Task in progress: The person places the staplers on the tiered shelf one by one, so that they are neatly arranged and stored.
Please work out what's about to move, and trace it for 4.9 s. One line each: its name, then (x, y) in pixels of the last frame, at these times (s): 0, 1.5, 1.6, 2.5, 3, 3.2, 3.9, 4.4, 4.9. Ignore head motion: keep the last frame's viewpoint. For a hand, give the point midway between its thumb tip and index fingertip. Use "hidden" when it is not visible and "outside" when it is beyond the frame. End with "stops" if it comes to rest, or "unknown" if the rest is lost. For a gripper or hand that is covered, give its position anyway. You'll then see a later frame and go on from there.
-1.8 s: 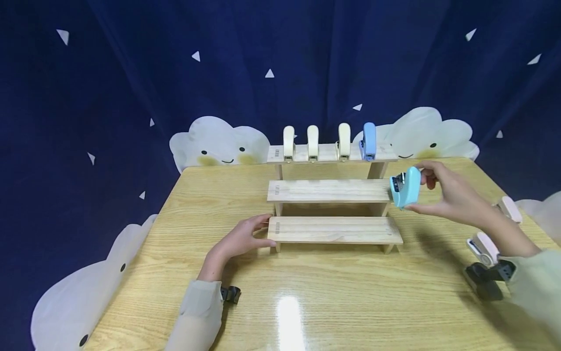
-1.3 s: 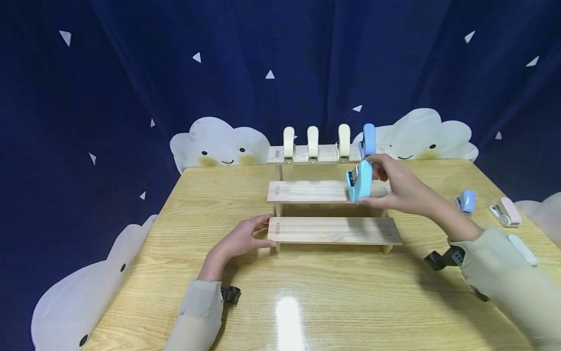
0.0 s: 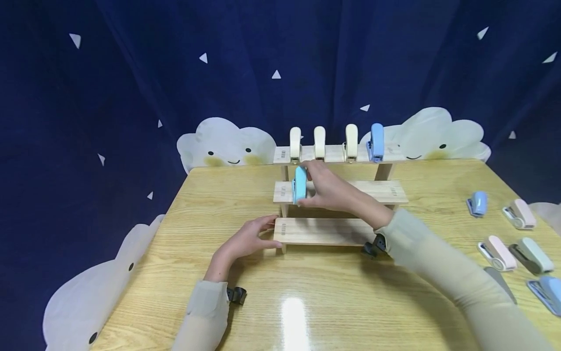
dark gray stapler: (500, 282) (500, 282) (500, 282) (500, 282) (500, 282) (500, 282) (492, 285) (482, 264) (447, 235)
right hand: (300, 184) (354, 182) (368, 185) (472, 242) (494, 272) (496, 279) (491, 282) (484, 268) (451, 238)

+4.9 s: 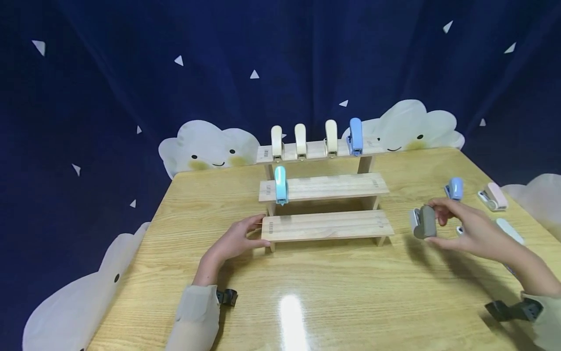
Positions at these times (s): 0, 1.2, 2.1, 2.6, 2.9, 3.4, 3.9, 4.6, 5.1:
dark gray stapler: (424, 221) (321, 185) (309, 182) stops
right hand: (429, 224) (323, 185) (310, 184) (314, 181) (329, 182) (385, 186) (445, 201) (470, 227) (475, 234)

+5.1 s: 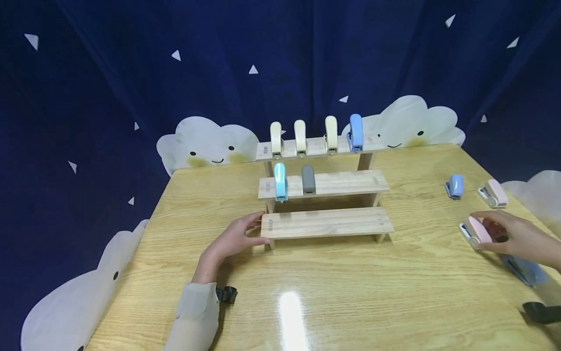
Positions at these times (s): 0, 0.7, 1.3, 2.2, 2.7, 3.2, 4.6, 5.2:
pink and white stapler: (475, 232) (476, 233) (449, 212) (376, 181) (344, 178) (337, 177) stops
right hand: (475, 232) (479, 233) (456, 212) (383, 183) (349, 179) (338, 179) (396, 182) (467, 208)

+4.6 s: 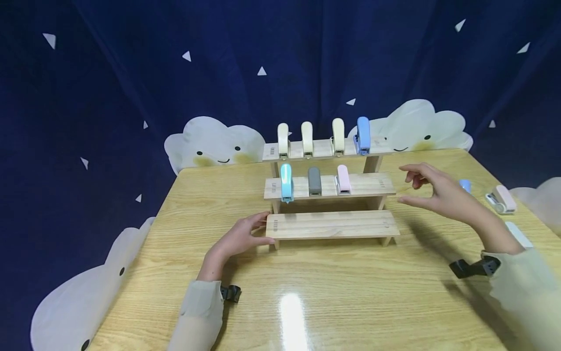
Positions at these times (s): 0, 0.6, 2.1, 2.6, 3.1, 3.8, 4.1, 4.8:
light blue stapler: (535, 275) (535, 275) hidden (533, 275) (526, 260) (461, 211) (431, 196) (377, 178)
right hand: (402, 185) (475, 213) unknown

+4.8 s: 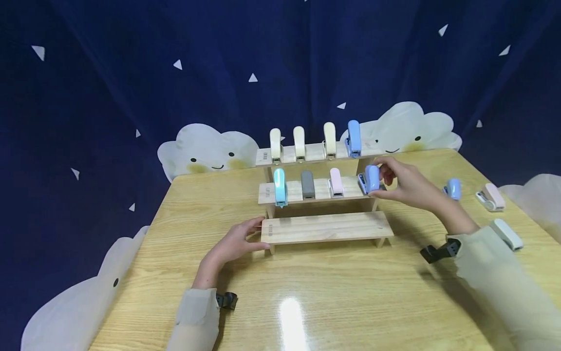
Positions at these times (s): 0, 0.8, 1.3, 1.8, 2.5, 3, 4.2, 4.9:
white and olive stapler: (506, 235) (506, 235) (506, 235) (506, 235) (506, 235) (506, 235) (513, 239) (474, 223)
right hand: (374, 181) (360, 181) (364, 179) (408, 184) (481, 212) (495, 228) (507, 239) (480, 226)

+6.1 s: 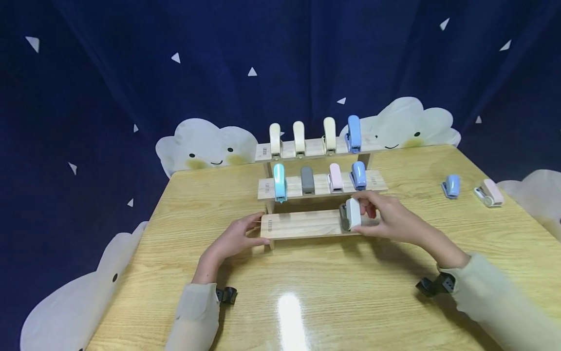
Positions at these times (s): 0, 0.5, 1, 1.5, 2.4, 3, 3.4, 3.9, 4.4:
white and olive stapler: (351, 214) (307, 221) (290, 222) stops
right hand: (355, 215) (310, 222) (291, 222) (286, 221) (323, 202) (416, 170) (445, 172) (455, 181) (452, 186)

